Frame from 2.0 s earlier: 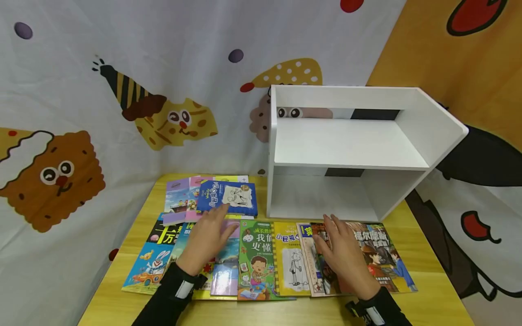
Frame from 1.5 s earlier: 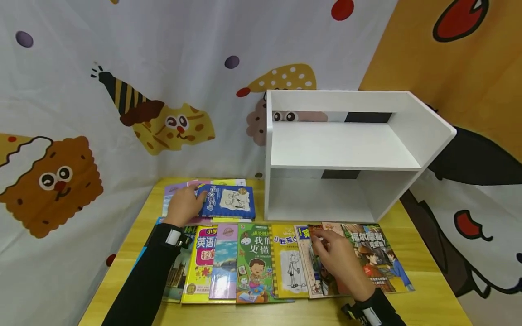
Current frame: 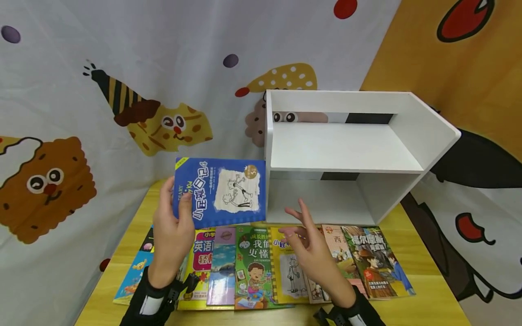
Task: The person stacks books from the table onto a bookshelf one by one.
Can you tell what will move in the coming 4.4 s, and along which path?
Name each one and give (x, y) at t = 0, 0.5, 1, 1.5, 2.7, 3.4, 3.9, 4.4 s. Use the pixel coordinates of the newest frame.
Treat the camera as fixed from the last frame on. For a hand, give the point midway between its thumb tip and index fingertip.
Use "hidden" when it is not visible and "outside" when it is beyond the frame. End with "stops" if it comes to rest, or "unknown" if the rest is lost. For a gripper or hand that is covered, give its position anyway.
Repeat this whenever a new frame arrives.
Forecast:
blue book with cartoon sketch cover: (219, 191) (241, 212) (283, 212) (321, 199) (349, 168) (343, 153) (341, 145) (340, 144)
left hand: (187, 184) (207, 204) (243, 202) (286, 207) (314, 182) (314, 169) (312, 160) (312, 159)
right hand: (296, 215) (288, 220) (334, 214) (373, 203) (389, 181) (383, 169) (379, 158) (381, 157)

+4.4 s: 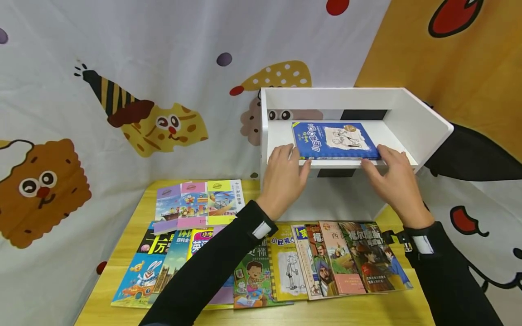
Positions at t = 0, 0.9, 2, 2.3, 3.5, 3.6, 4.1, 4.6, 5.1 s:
green children's book: (253, 269) (253, 269) (253, 269) (256, 260) (264, 231) (267, 231) (284, 239) (290, 239) (287, 209)
left hand: (307, 156) (246, 209) (245, 238) (251, 236) (246, 206) (248, 208) (253, 207) (260, 208) (251, 197)
right hand: (376, 153) (328, 226) (277, 257) (276, 257) (295, 239) (299, 237) (318, 235) (324, 222) (333, 220)

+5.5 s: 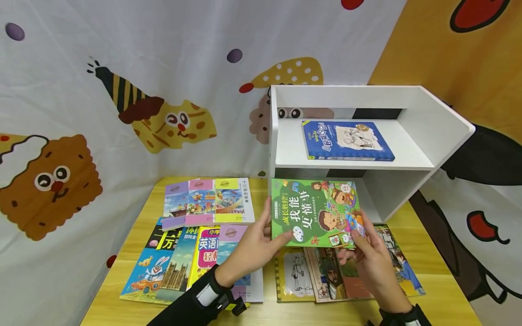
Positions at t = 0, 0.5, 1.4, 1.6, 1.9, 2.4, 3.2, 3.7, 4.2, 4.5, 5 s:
green children's book: (316, 213) (328, 214) (326, 214) (324, 210) (321, 206) (318, 201) (324, 200) stops
yellow and white book with Ferris wheel cover: (232, 199) (232, 199) (232, 199) (232, 199) (232, 199) (232, 199) (232, 199) (232, 199) (234, 199) (237, 196) (231, 170)
left hand: (282, 213) (301, 221) (304, 233) (302, 230) (299, 226) (298, 220) (299, 222) (242, 194) (231, 205) (229, 193) (223, 161)
right hand: (363, 220) (374, 218) (358, 224) (357, 221) (353, 216) (351, 222) (355, 213) (343, 228) (331, 228) (328, 230) (322, 231)

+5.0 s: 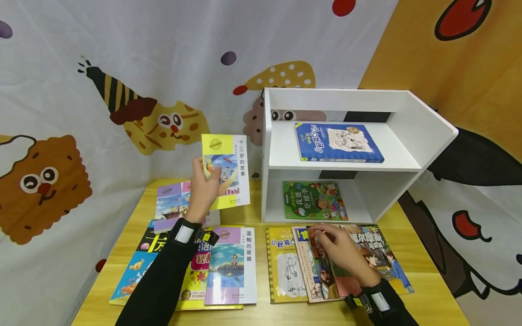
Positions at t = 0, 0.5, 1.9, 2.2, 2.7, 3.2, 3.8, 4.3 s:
yellow and white book with Ferris wheel cover: (226, 171) (243, 177) (290, 216) (290, 212) (298, 192) (317, 190) (344, 169) (349, 162)
left hand: (216, 162) (233, 169) (277, 192) (270, 186) (263, 178) (287, 189) (312, 169) (320, 167)
right hand: (315, 231) (300, 222) (315, 215) (325, 206) (343, 208) (363, 199) (390, 171) (391, 172)

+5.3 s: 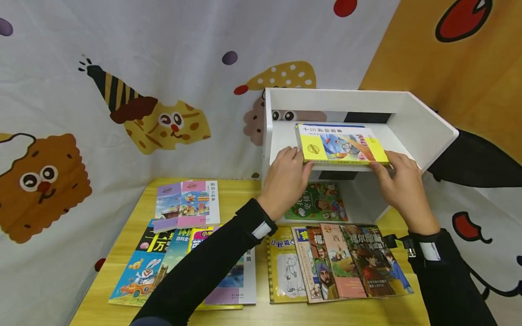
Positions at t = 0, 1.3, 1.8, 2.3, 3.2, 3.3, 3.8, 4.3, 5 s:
yellow and pink English workbook: (198, 240) (198, 240) (198, 240) (198, 240) (198, 240) (198, 240) (198, 240) (207, 266) (206, 261)
left hand: (312, 159) (310, 157) (306, 161) (261, 181) (192, 243) (194, 247) (196, 249) (200, 251) (201, 247)
right hand: (382, 157) (382, 153) (393, 162) (357, 207) (331, 233) (329, 235) (319, 240) (256, 256) (234, 273)

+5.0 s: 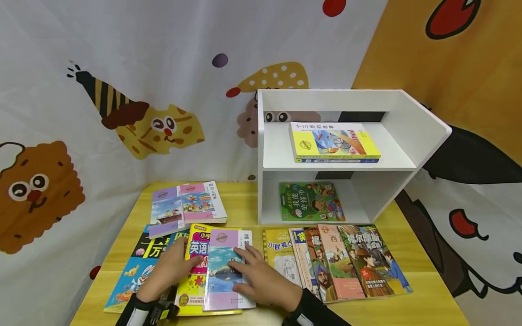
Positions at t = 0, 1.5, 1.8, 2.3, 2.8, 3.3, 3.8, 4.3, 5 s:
yellow and pink English workbook: (196, 269) (194, 232) (216, 234) (238, 244) (245, 218) (266, 222) (302, 226) (312, 220) (313, 216)
left hand: (197, 251) (192, 218) (200, 219) (217, 216) (219, 205) (237, 216) (275, 223) (292, 219) (295, 235)
right hand: (230, 277) (251, 242) (270, 239) (295, 229) (317, 219) (325, 226) (352, 226) (352, 214) (347, 223)

